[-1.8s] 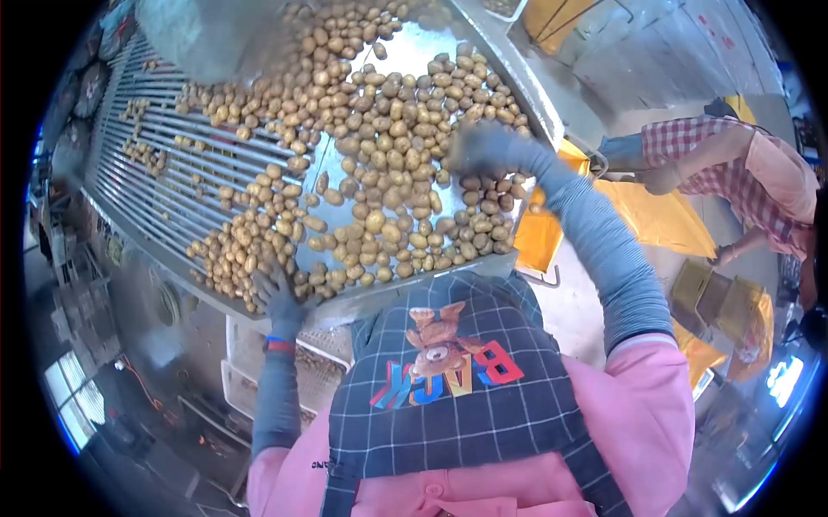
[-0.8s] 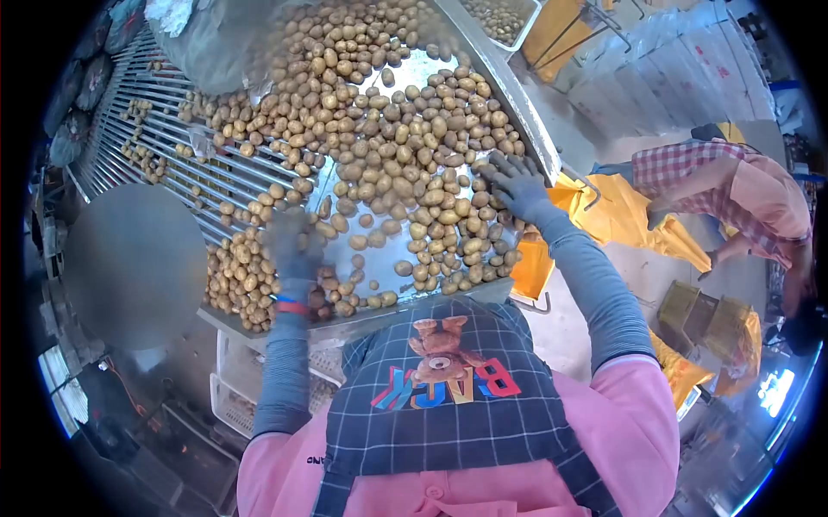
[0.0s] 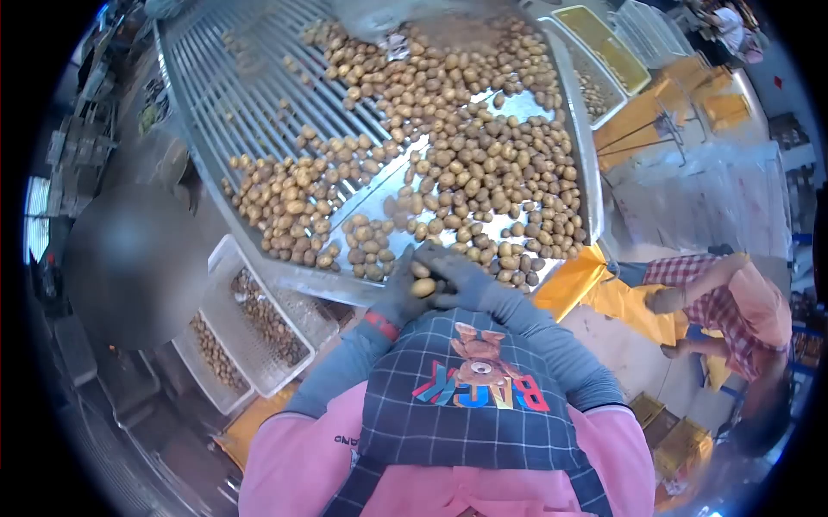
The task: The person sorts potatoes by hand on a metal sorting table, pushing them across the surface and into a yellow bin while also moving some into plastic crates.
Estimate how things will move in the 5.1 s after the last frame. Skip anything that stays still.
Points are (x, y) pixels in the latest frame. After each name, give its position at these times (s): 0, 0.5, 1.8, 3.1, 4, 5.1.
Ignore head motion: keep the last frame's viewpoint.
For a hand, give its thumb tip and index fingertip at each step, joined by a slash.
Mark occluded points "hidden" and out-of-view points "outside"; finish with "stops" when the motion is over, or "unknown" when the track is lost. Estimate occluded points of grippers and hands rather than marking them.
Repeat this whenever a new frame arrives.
loose pile of potatoes: (446, 168) (446, 176) (476, 161) (480, 193) (466, 184) (497, 188)
handful of potatoes: (423, 279) (179, 334) hidden hidden hidden hidden
left hand: (426, 273)/(431, 251) (163, 345)/(167, 333) (519, 212)/(530, 207) (430, 269)/(419, 226) (255, 202)/(256, 177) (469, 173)/(483, 158)
right hand: (432, 293)/(419, 258) (526, 252)/(522, 241) (520, 145)/(529, 135) (487, 282)/(475, 267) (473, 275)/(468, 248) (558, 235)/(551, 219)

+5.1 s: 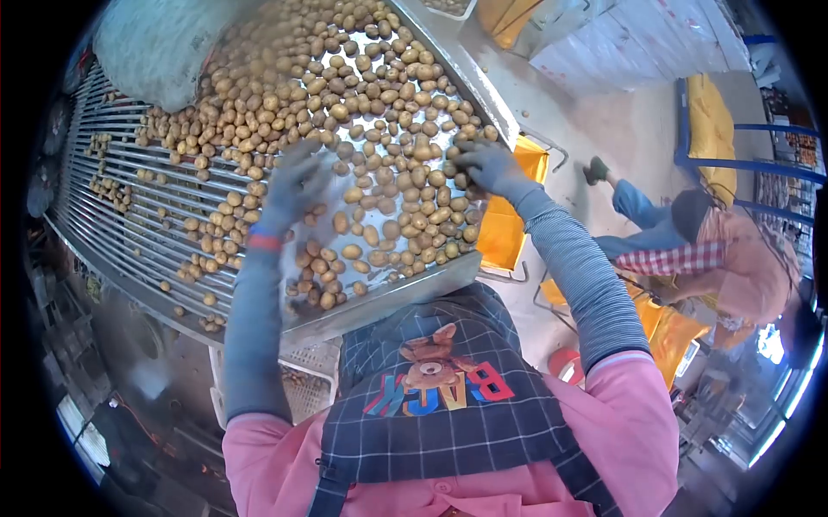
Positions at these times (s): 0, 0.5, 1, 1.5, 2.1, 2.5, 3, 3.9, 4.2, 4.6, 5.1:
loose pile of potatoes: (369, 162) (352, 150) (331, 172) (314, 185) (245, 184) (254, 170) (195, 173) (262, 145) (279, 149) (303, 174) (340, 129)
handful of potatoes: hidden hidden hidden (296, 309) (299, 309) (239, 402) hidden hidden hidden hidden hidden
left hand: (323, 175)/(325, 152) (225, 278)/(212, 269) (324, 230)/(316, 204) (304, 302)/(307, 285) (291, 294)/(303, 274) (227, 401)/(223, 393) (290, 413)/(285, 403) (183, 189)/(170, 189) (336, 205)/(319, 176) (340, 295)/(321, 256) (456, 243)/(445, 202)
right hand: (465, 167)/(448, 152) (369, 286)/(350, 274) (428, 179)/(427, 152) (399, 223)/(391, 214) (305, 299)/(287, 287) (338, 220)/(334, 214) (177, 343)/(180, 330) (398, 138)/(397, 131) (365, 108)/(371, 82) (467, 199)/(458, 178) (393, 98)/(406, 72)

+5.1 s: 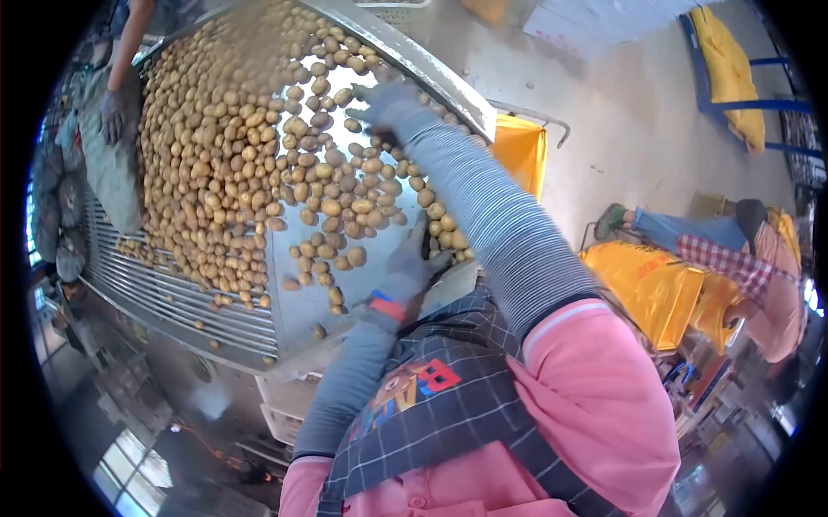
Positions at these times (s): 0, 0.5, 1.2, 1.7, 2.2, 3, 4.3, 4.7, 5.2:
loose pile of potatoes: (298, 168) (291, 179) (253, 223) (264, 205) (274, 189) (260, 179) (252, 181) (251, 201) (257, 212)
left hand: (443, 255)/(425, 213) (246, 242)/(223, 228) (297, 347)/(270, 322) (350, 300)/(312, 270) (278, 294)/(248, 282) (245, 214)/(222, 201) (262, 174)/(240, 160) (318, 287)/(305, 267) (368, 306)/(350, 273)
right hand: (348, 118)/(360, 84) (423, 273)/(417, 268) (383, 281)/(379, 272) (303, 105)/(308, 77) (434, 153)/(423, 137) (397, 247)/(393, 232) (293, 101)/(300, 72) (388, 179)/(377, 163) (422, 246)/(410, 231)

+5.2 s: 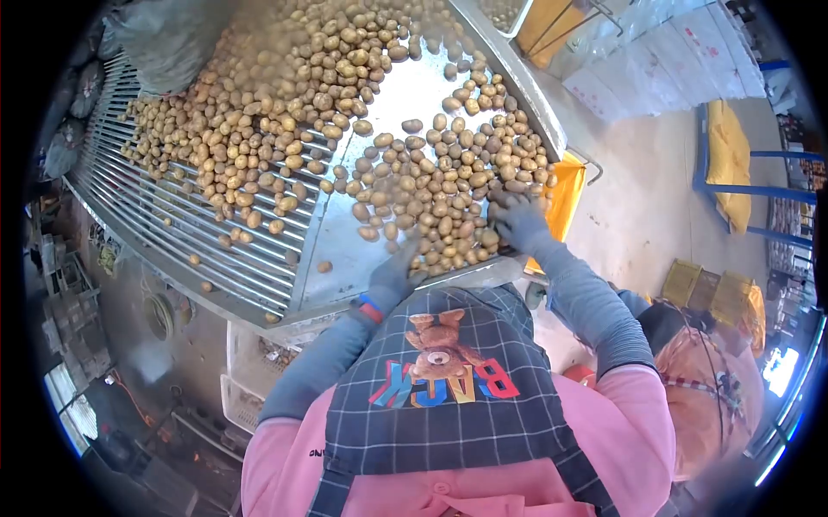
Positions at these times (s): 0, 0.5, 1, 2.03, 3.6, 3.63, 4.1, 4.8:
loose pile of potatoes: (356, 142) (357, 125) (380, 124) (360, 133) (332, 131) (331, 131) (331, 129) (307, 125)
left hand: (421, 273)/(412, 237) (293, 187)/(286, 168) (346, 170)/(324, 145) (391, 278)/(367, 246) (378, 265)/(365, 246) (377, 265)/(365, 246) (378, 264)/(365, 245) (439, 264)/(407, 226)
right hand: (492, 227)/(484, 211) (424, 191)/(423, 185) (483, 70)/(479, 59) (443, 195)/(442, 185) (515, 150)/(515, 149) (514, 152)/(513, 149) (504, 117)/(507, 116) (409, 181)/(408, 158)

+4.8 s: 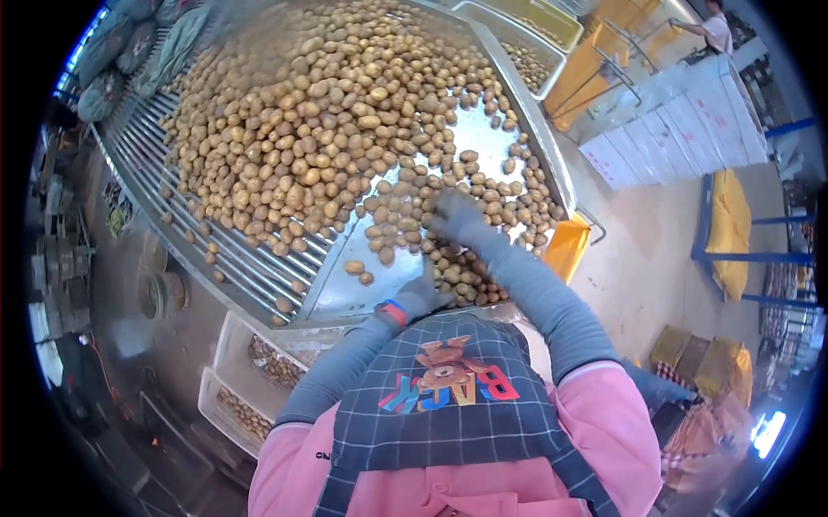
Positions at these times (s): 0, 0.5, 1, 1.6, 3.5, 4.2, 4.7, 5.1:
loose pile of potatoes: (356, 149) (349, 146) (323, 139) (339, 167) (371, 165) (409, 129) (436, 123) (417, 147)
left hand: (452, 297)/(426, 259) (362, 249)/(343, 230) (324, 190)/(306, 184) (364, 259)/(367, 248) (257, 345)/(242, 342) (448, 304)/(467, 274) (518, 273)/(534, 253) (395, 178)/(399, 155)
right hand: (438, 218)/(439, 198) (414, 237)/(409, 218) (434, 173)/(444, 166) (439, 219)/(422, 199) (414, 313)/(399, 306) (467, 197)/(470, 176) (529, 160)/(528, 157) (453, 209)/(450, 187)

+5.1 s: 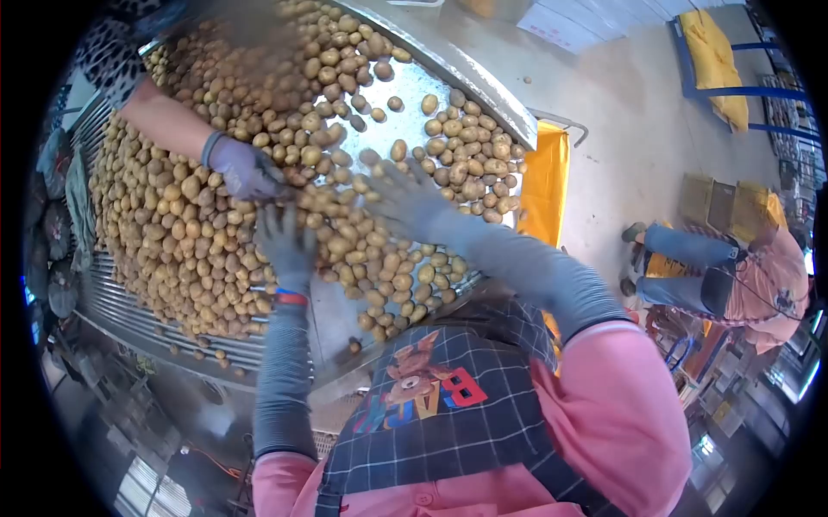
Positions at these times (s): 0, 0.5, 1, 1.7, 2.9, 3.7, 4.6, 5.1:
loose pile of potatoes: (298, 194) (292, 263) (258, 256) (227, 232) (194, 321) stops
left hand: (307, 223)/(293, 200) (345, 337)/(323, 323) (305, 307)/(288, 294) (382, 328)/(370, 315) (349, 352)/(341, 346) unknown
right hand: (385, 217)/(370, 192) (458, 231)/(449, 206) (434, 216)/(424, 196) (406, 221)/(404, 211) (399, 168)/(397, 137) unknown

